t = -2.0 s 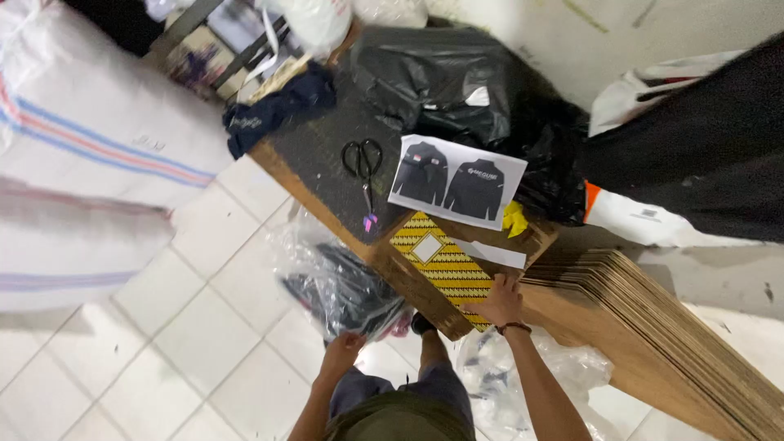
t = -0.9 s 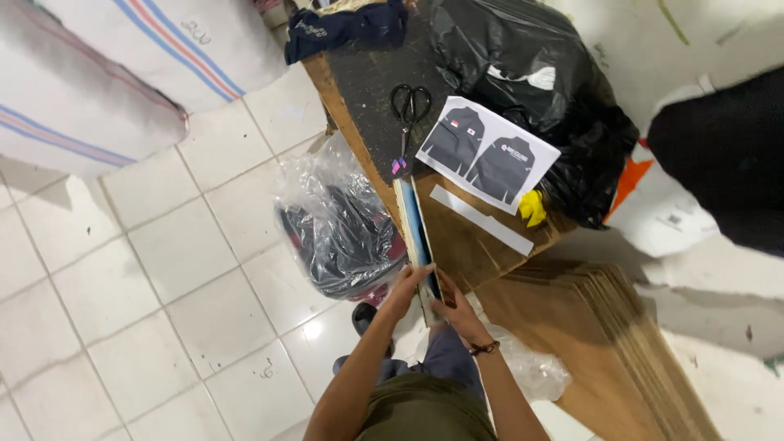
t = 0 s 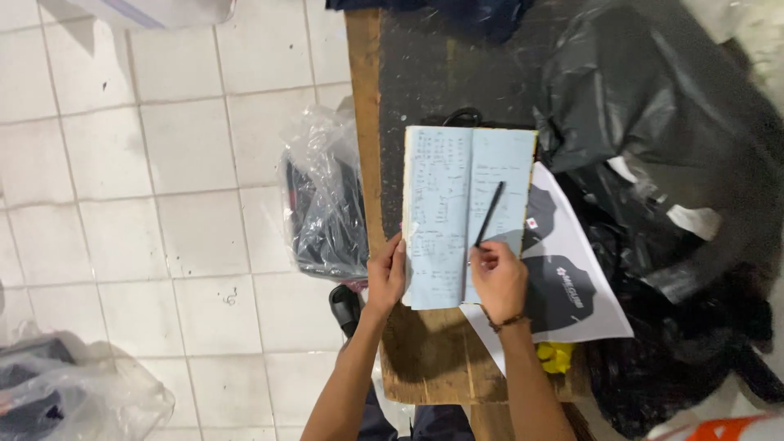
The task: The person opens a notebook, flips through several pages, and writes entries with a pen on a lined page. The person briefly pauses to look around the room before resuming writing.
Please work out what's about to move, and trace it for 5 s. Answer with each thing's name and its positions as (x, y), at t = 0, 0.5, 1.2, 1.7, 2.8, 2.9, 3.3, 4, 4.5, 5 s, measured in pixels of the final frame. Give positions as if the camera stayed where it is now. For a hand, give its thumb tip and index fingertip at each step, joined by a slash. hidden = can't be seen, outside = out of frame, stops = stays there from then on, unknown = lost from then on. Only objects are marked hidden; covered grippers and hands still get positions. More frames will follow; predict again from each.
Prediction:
yellow-covered lined notebook: (469, 217) (465, 215) (460, 207) (465, 201) (464, 201) stops
black pen: (489, 214) (505, 185) (582, 214) (594, 201) (586, 199) stops
left hand: (401, 244)/(408, 231) (417, 258)/(394, 228) (472, 249)/(448, 213) (424, 135)/(420, 121) (425, 134)/(418, 131) (426, 133)/(417, 136) (426, 137)/(424, 133) (422, 141)/(415, 150) (485, 157)/(480, 128) (422, 145)/(412, 127)
right hand: (472, 251)/(483, 248) (492, 218)/(494, 225) (603, 224)/(588, 222) (607, 211)/(585, 212) (602, 209)/(584, 211) (603, 209)/(582, 213) (601, 208)/(585, 214) (606, 210)/(588, 214) (608, 209)/(591, 217) (603, 208)/(581, 210)

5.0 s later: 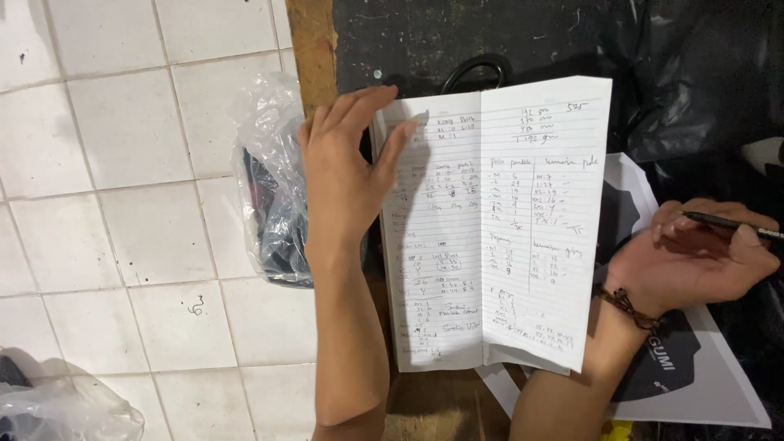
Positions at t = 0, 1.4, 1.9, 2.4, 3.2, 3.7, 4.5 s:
left hand: (414, 123)/(395, 89) (406, 111)/(404, 112) (451, 135)/(436, 93) (514, 160)/(515, 107) (411, 122)/(393, 135) (424, 117)/(418, 116) (423, 115)/(415, 130)

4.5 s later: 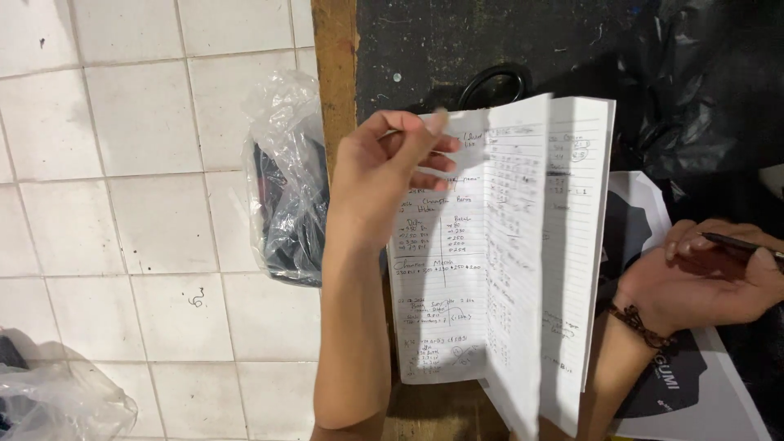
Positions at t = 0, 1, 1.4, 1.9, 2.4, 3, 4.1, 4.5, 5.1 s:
black pen: (747, 247) (754, 246) (755, 247) (764, 248) (767, 247) (754, 244) (766, 251) (767, 250) (777, 255)
left hand: (439, 120)/(430, 134) (412, 186)/(378, 232) (505, 197)/(488, 208) (463, 192)/(425, 131) (509, 193)/(500, 210) (515, 187)/(485, 217) (564, 205)/(502, 210) (569, 210)/(510, 209) (550, 190)/(505, 214)
right hand: (757, 255)/(713, 253) (758, 253)/(708, 262) (765, 257)/(697, 262) (763, 255)/(714, 255) (760, 249)/(709, 257) (765, 251)/(705, 256) (767, 256)/(717, 257) stops

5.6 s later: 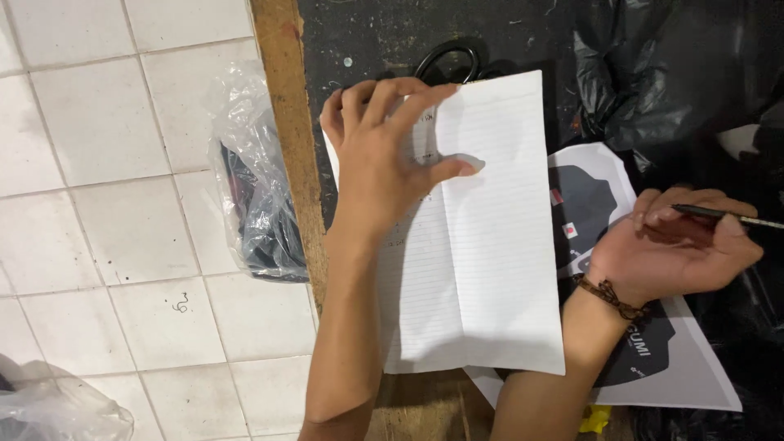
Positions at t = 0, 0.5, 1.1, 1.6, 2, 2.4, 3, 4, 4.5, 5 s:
yellow-covered lined notebook: (450, 229) (444, 233) (462, 286) (462, 286) (463, 295) (472, 285) (438, 226) (433, 206) (446, 212) (443, 207)
black pen: (733, 217) (691, 269) (699, 242) (712, 241) (679, 243) (632, 259) (566, 282) (553, 309) (441, 302) (418, 301)
black-handled scissors: (447, 66) (447, 66) (454, 123) (419, 17) (421, 33) stops
left hand: (479, 165)/(451, 92) (395, 152)/(344, 122) (432, 135)/(403, 104) (394, 19)/outside (509, 432)/(507, 404) (505, 412)/(515, 374) (379, 263)/(366, 222) (344, 224)/(262, 130) (357, 231)/(260, 138) (361, 229)/(269, 139)
right hand: (733, 223)/(680, 218) (727, 324)/(688, 275) (678, 238)/(658, 257) (693, 240)/(672, 257) (681, 226)/(659, 260) (723, 279)/(732, 300) (506, 280)/(516, 299) (528, 302)/(522, 284) (399, 275)/(399, 287) (381, 272)/(387, 286)

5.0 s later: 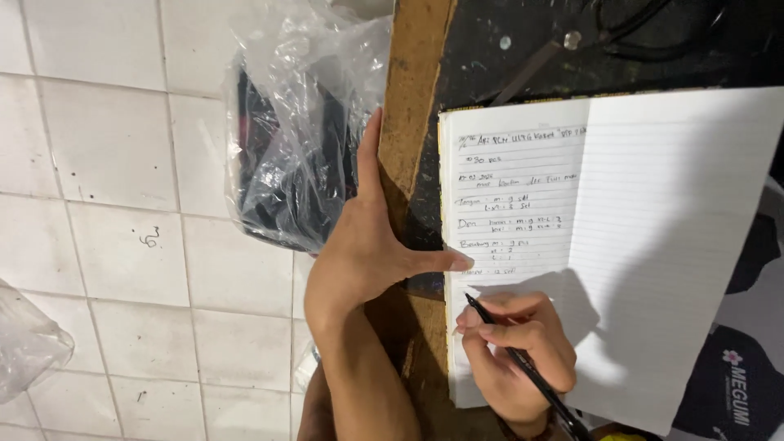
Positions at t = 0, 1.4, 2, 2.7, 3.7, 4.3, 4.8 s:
black pen: (526, 366) (552, 372) (566, 404) (560, 397) (537, 373) (530, 367) (523, 363)
left hand: (469, 260)/(372, 112) (464, 251)/(387, 106) (469, 239)/(398, 112) (475, 252)/(399, 115) (469, 253)/(388, 109) stops
right hand: (472, 312)/(489, 337) (481, 308)/(502, 333) (499, 322)/(506, 339) (485, 320)/(498, 342) (475, 316)/(490, 333) (474, 314)/(488, 329) (472, 310)/(486, 331)

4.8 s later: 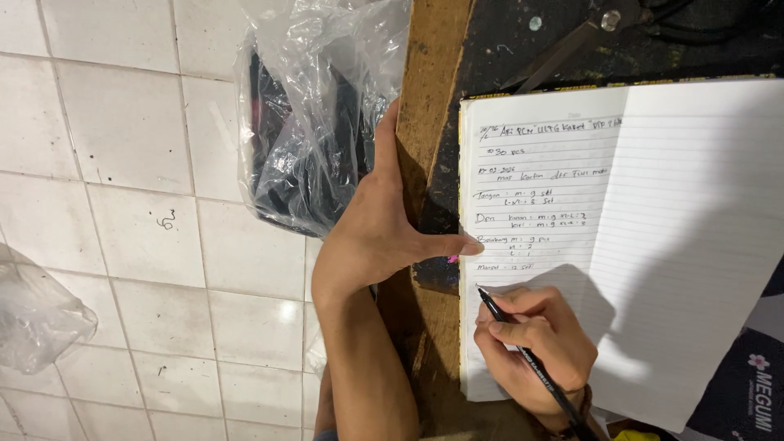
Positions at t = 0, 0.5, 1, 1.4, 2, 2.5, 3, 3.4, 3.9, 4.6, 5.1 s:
black pen: (535, 364) (539, 367) (543, 366) (547, 369) (561, 373) (567, 373) (555, 370) (557, 369) (564, 373) (552, 373) (548, 369)
right hand: (483, 307)/(498, 329) (490, 308)/(504, 331) (495, 307)/(504, 331) (499, 313)/(509, 333) (511, 311)/(528, 339) (509, 316)/(525, 339) (507, 312)/(517, 338) (514, 309)/(526, 336) (510, 315)/(523, 339) (504, 322)/(520, 342) (507, 315)/(518, 339)

